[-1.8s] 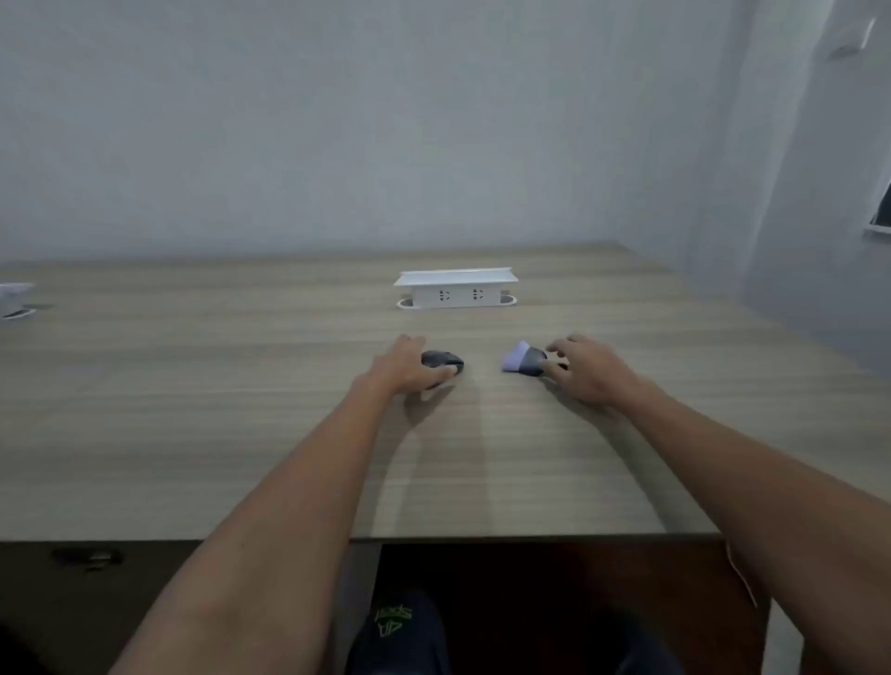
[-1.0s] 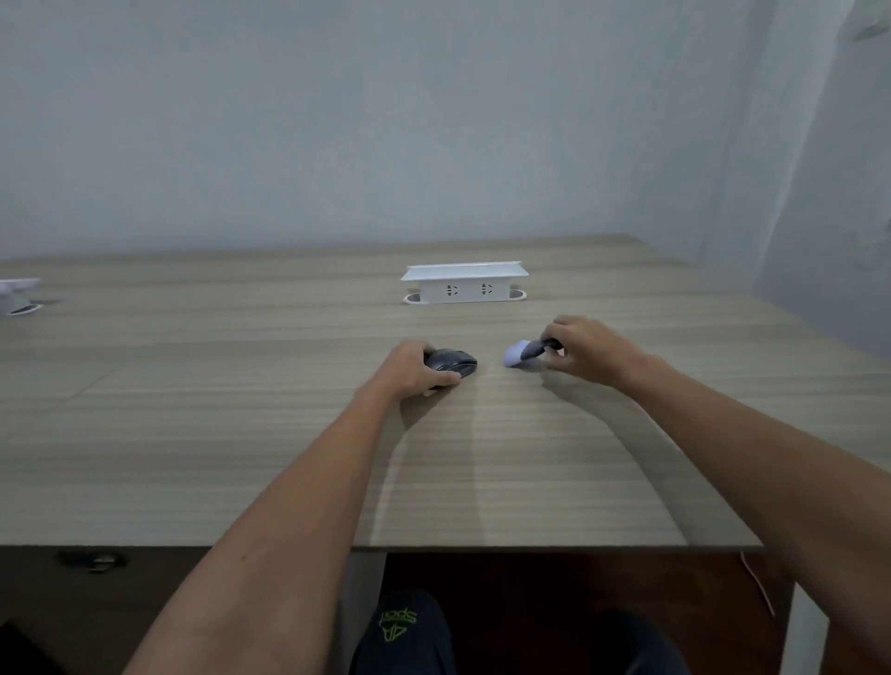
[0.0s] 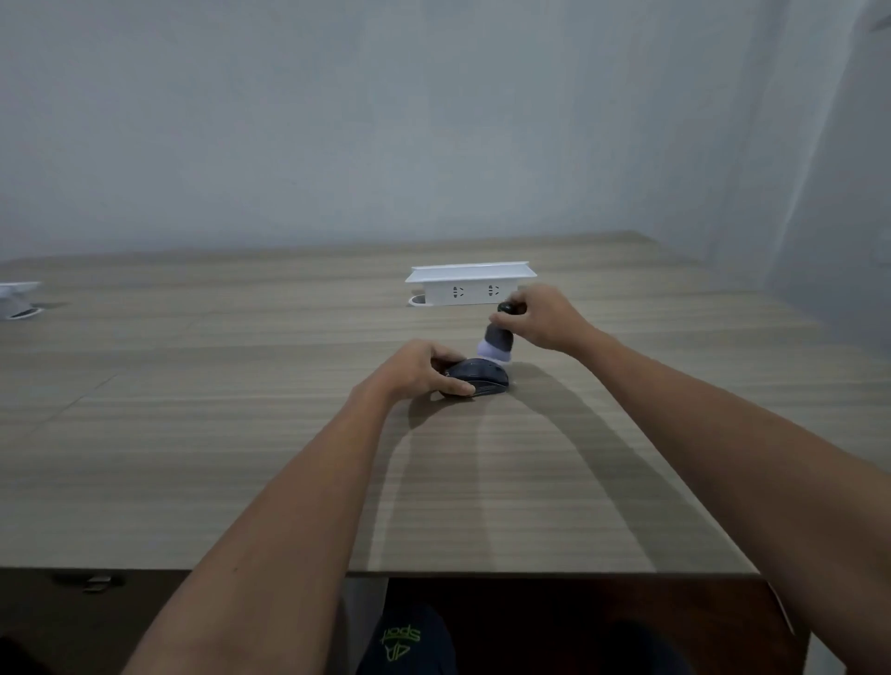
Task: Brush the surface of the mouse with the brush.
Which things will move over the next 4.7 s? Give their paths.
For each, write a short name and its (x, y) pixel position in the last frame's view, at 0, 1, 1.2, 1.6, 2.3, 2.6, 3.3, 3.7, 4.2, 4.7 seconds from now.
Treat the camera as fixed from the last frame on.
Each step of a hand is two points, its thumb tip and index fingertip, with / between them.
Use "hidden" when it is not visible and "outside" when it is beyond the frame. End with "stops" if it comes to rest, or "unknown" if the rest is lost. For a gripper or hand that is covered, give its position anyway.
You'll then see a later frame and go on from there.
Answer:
small black brush with pale bristles: (500, 335) (497, 346) (491, 337) (506, 346) (503, 346) (500, 346) (523, 353) (502, 351) (495, 343) (492, 342)
right hand: (496, 320)/(526, 330) (494, 328)/(521, 338) (492, 323)/(515, 335) (500, 331)/(523, 343) (502, 329)/(522, 341) (504, 332)/(515, 344) (515, 336)/(527, 346) (507, 334)/(519, 345) (498, 331)/(510, 341) (496, 326)/(507, 337)

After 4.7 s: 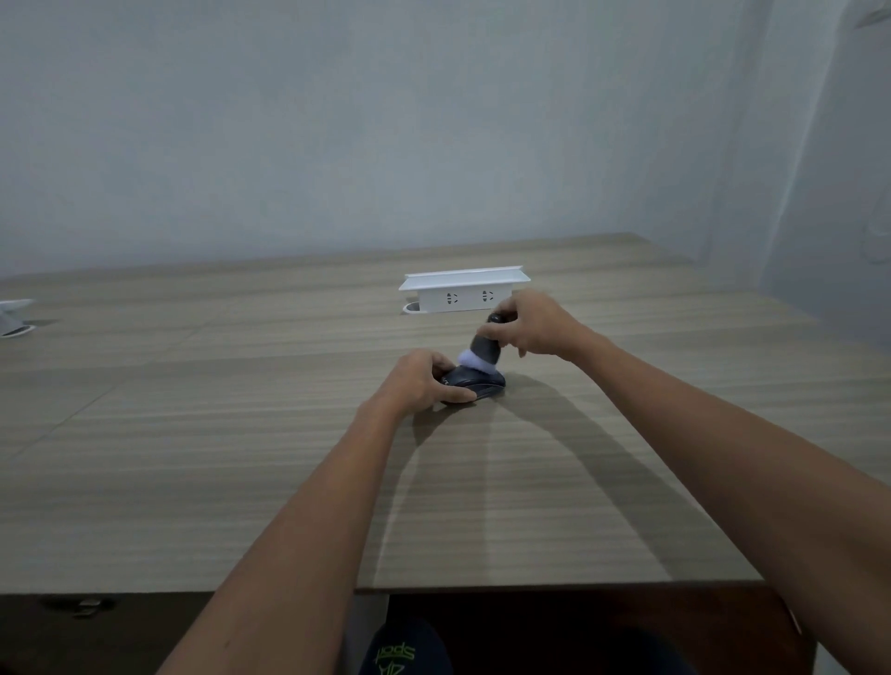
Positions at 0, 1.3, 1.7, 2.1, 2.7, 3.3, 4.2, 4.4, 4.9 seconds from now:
small black brush with pale bristles: (486, 348) (507, 351) (513, 362) (505, 355) (510, 365) (494, 374) (489, 369) (496, 364) (504, 360)
left hand: (473, 396)/(461, 384) (474, 395)/(464, 379) (479, 394)/(459, 385) (461, 376)/(460, 372) (459, 365)/(458, 365) stops
right hand: (489, 332)/(501, 343) (506, 339)/(521, 350) (511, 349)/(524, 358) (505, 343)/(515, 349) (516, 355)/(524, 363) (498, 361)/(508, 366) (490, 354)/(499, 358) (494, 349)/(506, 356) (499, 343)/(506, 348)

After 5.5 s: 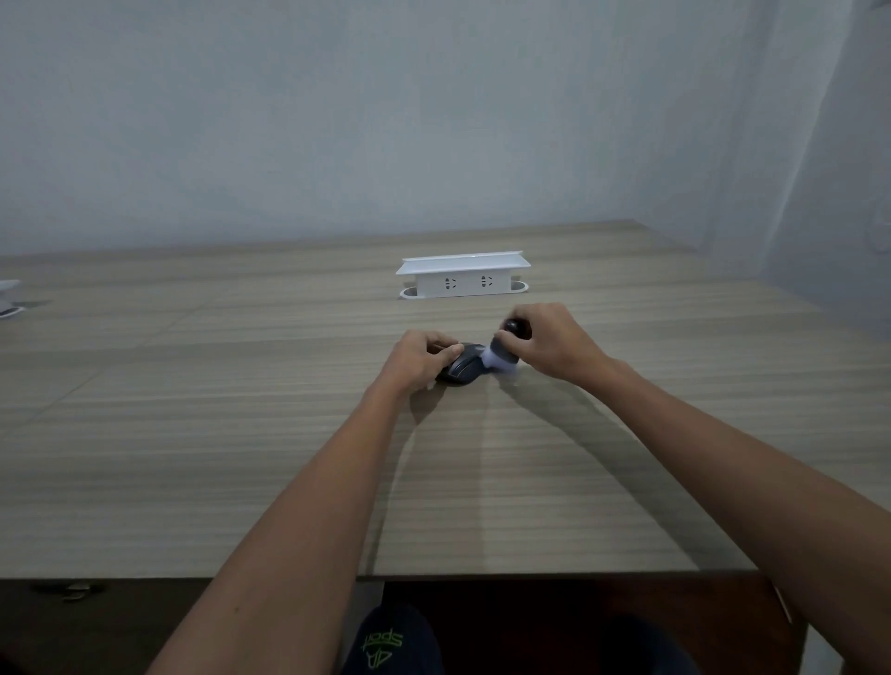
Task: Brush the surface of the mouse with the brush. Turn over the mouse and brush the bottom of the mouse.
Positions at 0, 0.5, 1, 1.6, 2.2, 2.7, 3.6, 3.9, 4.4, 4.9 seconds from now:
small black brush with pale bristles: (505, 348) (504, 348) (502, 332) (484, 326) (513, 326) (497, 340) (521, 330) (514, 330) (493, 334) (496, 334)
left hand: (457, 349)/(455, 349) (458, 348)/(457, 349) (457, 347)/(458, 347) (458, 349)/(459, 348) (458, 347)/(457, 349) (442, 336)/(441, 362) (448, 382)/(476, 343) (457, 385)/(469, 349) (463, 383)/(456, 354) (467, 385)/(459, 356)
right hand: (501, 331)/(505, 335) (502, 331)/(506, 336) (504, 318)/(507, 325) (485, 312)/(493, 319) (518, 317)/(532, 328) (500, 321)/(506, 336) (524, 311)/(531, 320) (516, 311)/(521, 320) (495, 314)/(508, 327) (487, 318)/(508, 327)

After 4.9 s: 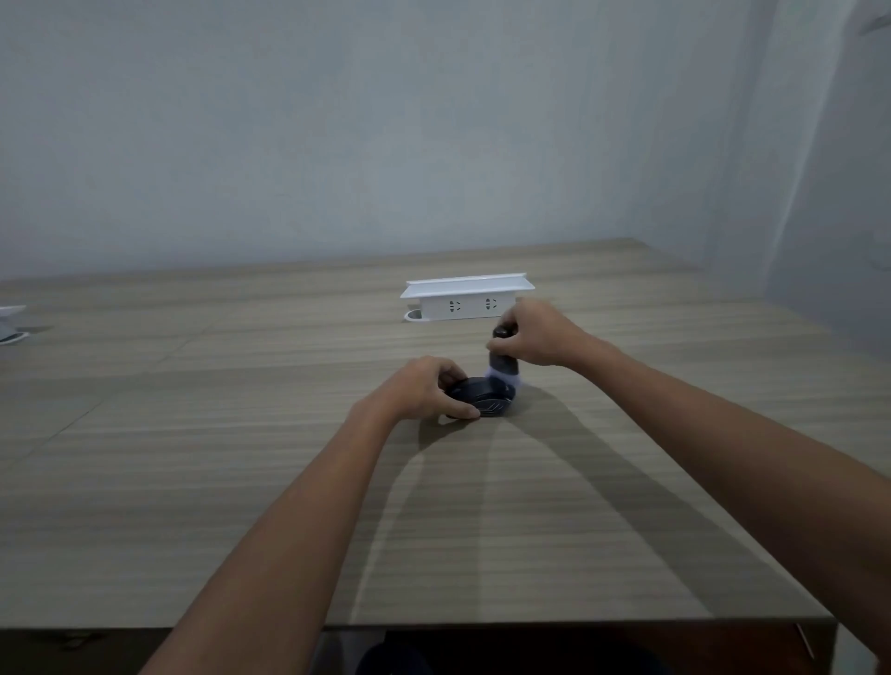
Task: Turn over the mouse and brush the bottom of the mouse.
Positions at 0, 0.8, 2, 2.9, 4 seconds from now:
small black brush with pale bristles: (504, 362) (499, 367) (506, 364) (515, 367) (529, 369)
left hand: (476, 414)/(466, 383) (484, 412)/(463, 384) (486, 413)/(465, 387) (492, 408)/(458, 392) (479, 371)/(474, 378)
right hand: (495, 345)/(516, 354) (497, 349)/(520, 360) (501, 347)/(525, 358) (509, 354)/(524, 365) (526, 356)/(530, 360)

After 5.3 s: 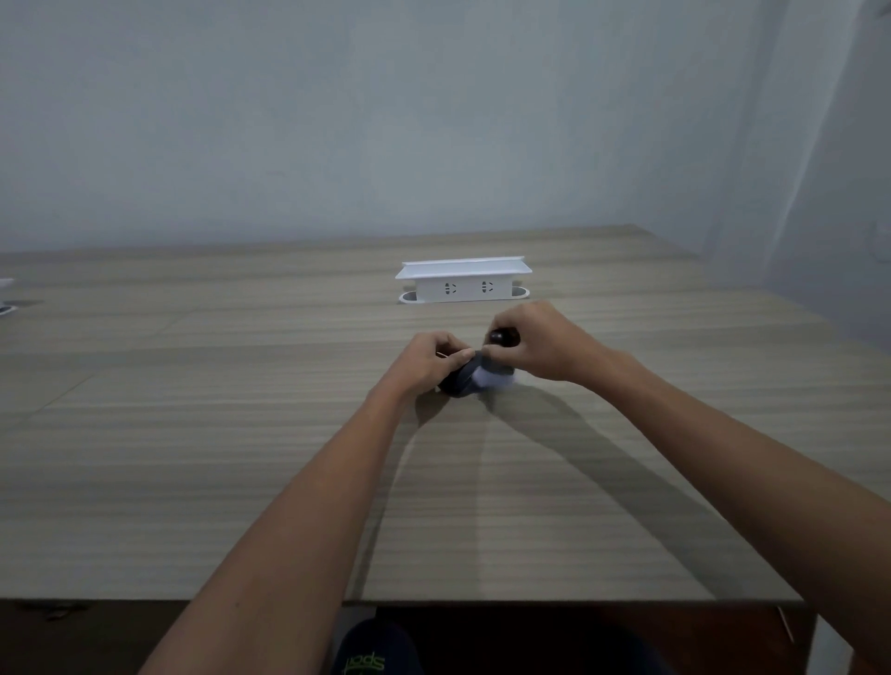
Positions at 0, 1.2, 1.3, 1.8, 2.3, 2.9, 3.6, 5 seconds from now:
small black brush with pale bristles: (497, 362) (511, 337) (500, 340) (497, 327) (509, 344) (493, 358) (490, 346) (493, 355)
left hand: (469, 352)/(466, 355) (473, 356)/(464, 344) (481, 374)/(460, 342) (469, 392)/(449, 342) (450, 394)/(451, 346) (431, 370)/(432, 346) (444, 361)/(446, 349) (444, 357)/(449, 349)
right hand: (486, 351)/(493, 350) (503, 323)/(511, 327) (496, 325)/(504, 329) (492, 314)/(504, 321) (498, 330)/(511, 335) (485, 340)/(502, 347) (487, 330)/(491, 334) (481, 346)/(485, 347)

